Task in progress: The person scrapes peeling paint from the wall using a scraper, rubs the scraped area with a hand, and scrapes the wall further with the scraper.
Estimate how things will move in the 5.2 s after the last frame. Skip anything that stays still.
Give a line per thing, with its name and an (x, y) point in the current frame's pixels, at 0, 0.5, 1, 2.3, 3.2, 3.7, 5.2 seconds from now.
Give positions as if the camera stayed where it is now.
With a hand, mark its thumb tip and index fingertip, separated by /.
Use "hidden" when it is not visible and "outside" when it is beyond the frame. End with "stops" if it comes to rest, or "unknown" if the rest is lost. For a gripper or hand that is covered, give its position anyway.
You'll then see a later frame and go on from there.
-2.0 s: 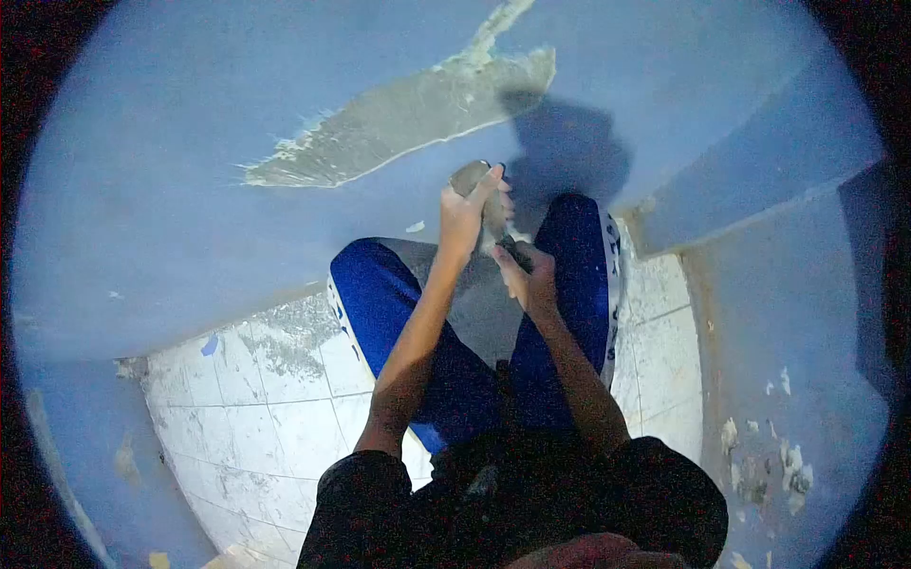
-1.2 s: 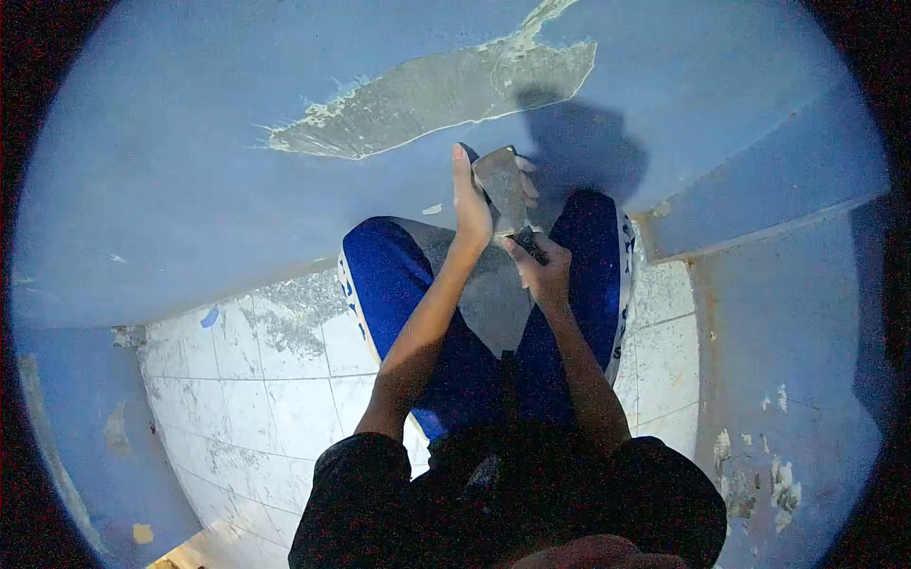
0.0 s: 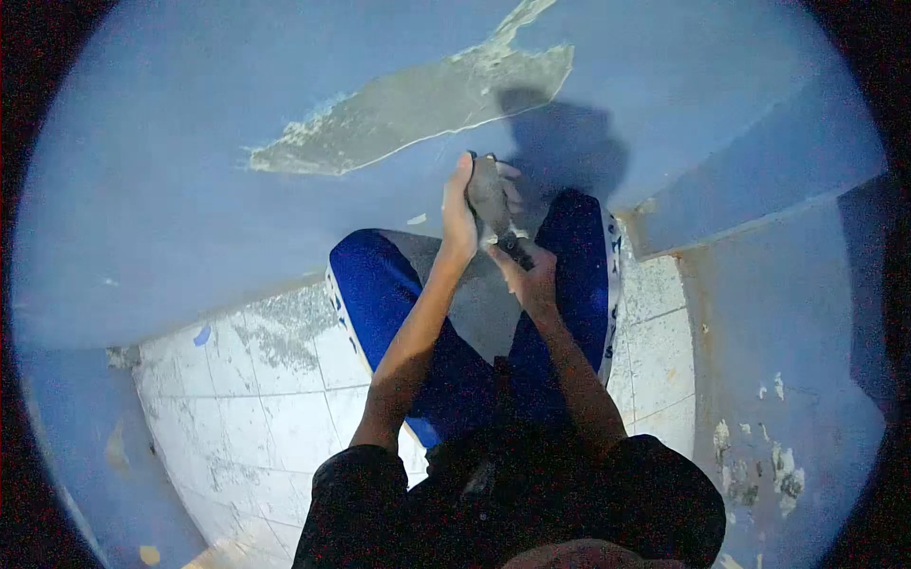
metal paint scraper with black handle: (497, 212) (524, 196) (587, 160) (585, 151) (583, 150) (579, 145) (583, 156)
left hand: (459, 154)/(511, 173) (518, 123)/(540, 145) (575, 82)/(603, 126) (568, 80)/(587, 103) (576, 74)/(599, 110) (573, 76)/(571, 72) (576, 73)/(591, 100)
right hand: (490, 250)/(498, 257) (522, 245)/(530, 233) (587, 219)/(607, 193) (588, 214)/(601, 192) (584, 210)/(599, 191) stops

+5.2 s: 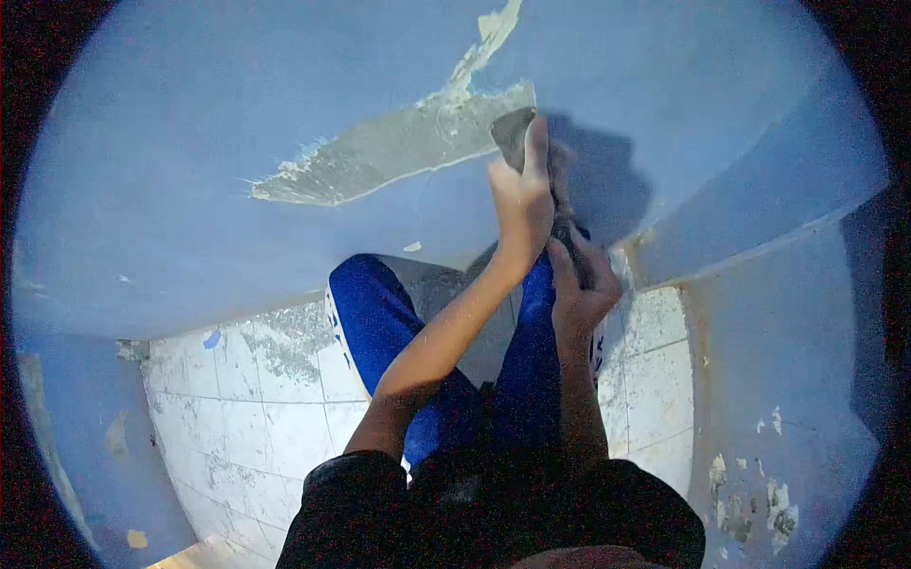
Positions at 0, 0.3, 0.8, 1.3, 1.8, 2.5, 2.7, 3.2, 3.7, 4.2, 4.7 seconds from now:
left hand: (536, 110)/(559, 136) (539, 112)/(566, 151) (532, 121)/(563, 161) (543, 121)/(563, 159) (558, 117)/(544, 113) (549, 118)/(566, 153) (547, 110)/(563, 147) (541, 105)/(554, 135) (549, 116)/(561, 146) (555, 112)/(562, 141) (545, 111)/(558, 142)

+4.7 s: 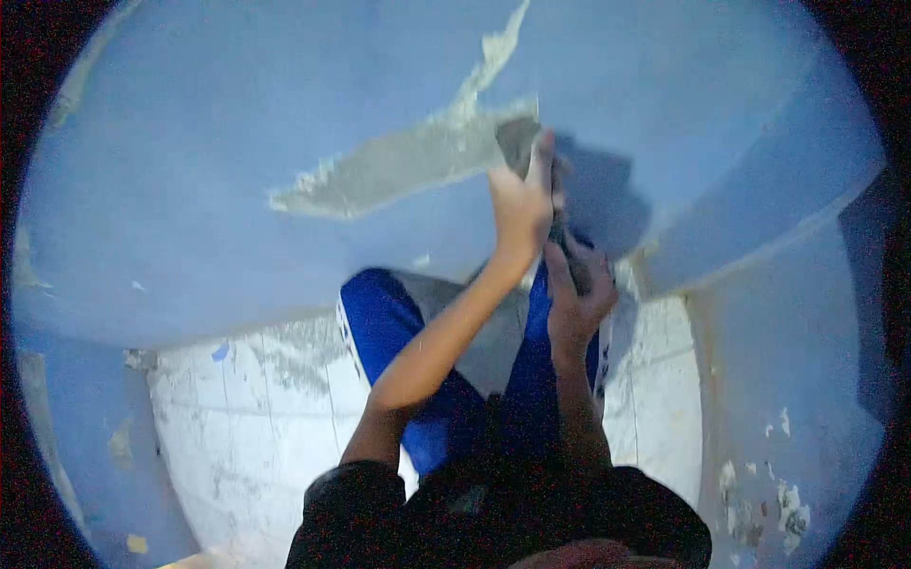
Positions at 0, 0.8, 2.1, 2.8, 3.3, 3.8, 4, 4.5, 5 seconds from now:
left hand: (544, 124)/(558, 153) (545, 138)/(573, 172) (538, 119)/(565, 162) (539, 135)/(560, 174) (548, 129)/(559, 163) (534, 120)/(554, 152) (536, 121)/(560, 158) (545, 130)/(561, 171) (555, 123)/(564, 159)
right hand: (553, 240)/(565, 226) (563, 257)/(574, 245) (558, 249)/(570, 235) (558, 254)/(568, 239) (559, 244)/(570, 231) stops

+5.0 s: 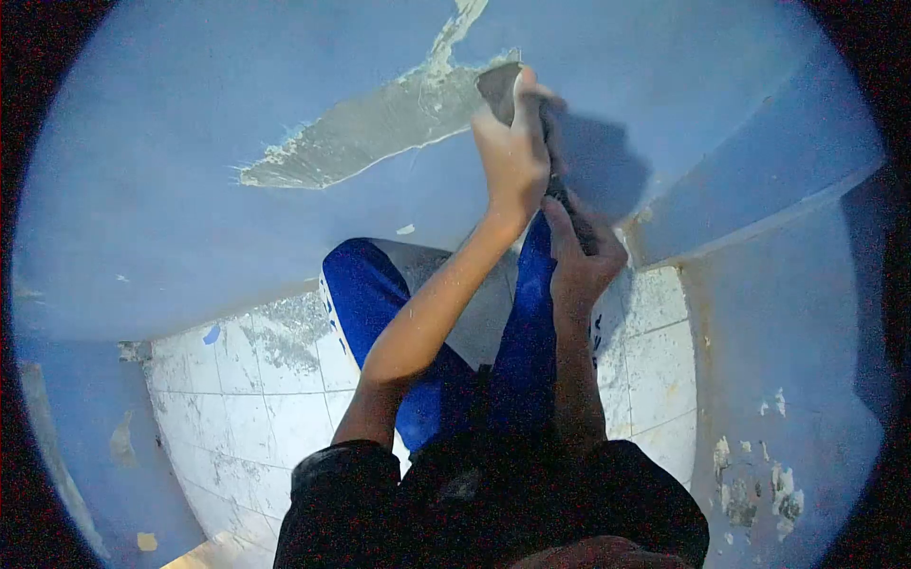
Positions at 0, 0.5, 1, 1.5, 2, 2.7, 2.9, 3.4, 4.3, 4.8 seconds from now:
metal paint scraper with black handle: (548, 154) (544, 165) (547, 162) (541, 166) (546, 163) (535, 178) (573, 163) (650, 108) (555, 138) (591, 132)
left hand: (538, 77)/(550, 117) (527, 84)/(542, 116) (528, 74)/(565, 108) (520, 66)/(556, 103) (527, 76)/(559, 123) (527, 152)/(531, 163) (443, 163)/(457, 172) (373, 195)/(352, 188) (382, 190)/(313, 200) unknown
right hand: (550, 206)/(561, 195) (550, 207)/(561, 196) (558, 204)/(568, 191) (550, 205)/(561, 195) (551, 211)/(560, 201) (548, 222)/(554, 224) (590, 221)/(589, 233) (642, 158)/(616, 142) (578, 187)/(575, 184) (593, 190)/(588, 180)

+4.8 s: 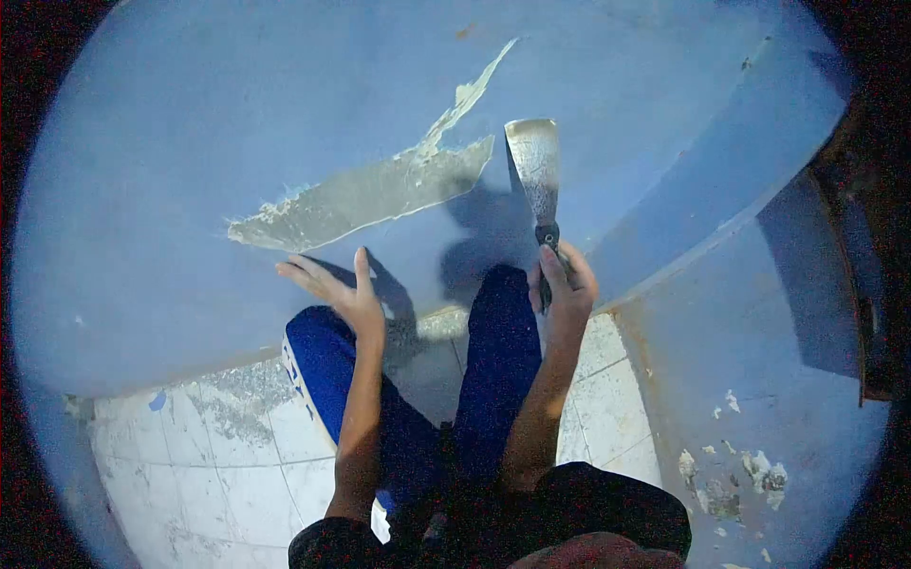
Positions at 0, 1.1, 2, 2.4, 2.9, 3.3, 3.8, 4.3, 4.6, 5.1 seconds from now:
metal paint scraper with black handle: (542, 203) (465, 220) (466, 217) (462, 216) (449, 221) (450, 220) (541, 198) (473, 239) (477, 245) (473, 255)
right hand: (546, 250)/(540, 243) (478, 256)/(468, 280) (474, 248)/(457, 277) (468, 251)/(457, 280) (461, 251)/(443, 284) (456, 250)/(443, 283) (551, 237)/(518, 250) (472, 288)/(485, 265) (474, 291)/(486, 265) (466, 296)/(479, 271)

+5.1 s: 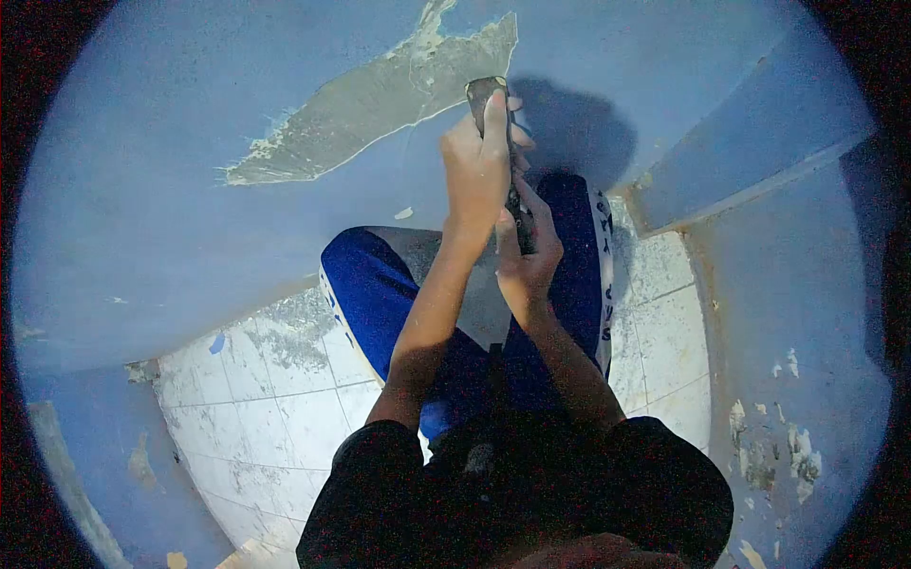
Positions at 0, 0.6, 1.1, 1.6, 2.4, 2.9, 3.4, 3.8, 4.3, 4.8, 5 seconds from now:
metal paint scraper with black handle: (510, 161) (513, 144) (514, 160) (524, 136) (537, 119) (532, 132) (532, 122) (519, 133) (528, 125) stops
left hand: (496, 96)/(517, 112) (507, 67)/(525, 98) (497, 103)/(516, 117) (506, 77)/(526, 103) (516, 61)/(534, 83) (510, 58)/(516, 73) (508, 49)/(520, 65) (489, 63)/(516, 85) (495, 48)/(530, 77) (490, 46)/(525, 72) (495, 63)/(528, 98)
right hand: (504, 210)/(521, 180) (501, 197)/(517, 169) (507, 209)/(521, 176) (521, 188)/(533, 159) (538, 185)/(545, 154) (534, 178)/(546, 144) (533, 179)/(545, 148) (532, 180)/(543, 150) (549, 185)/(552, 153) (545, 178)/(547, 147) (550, 193)/(556, 160)

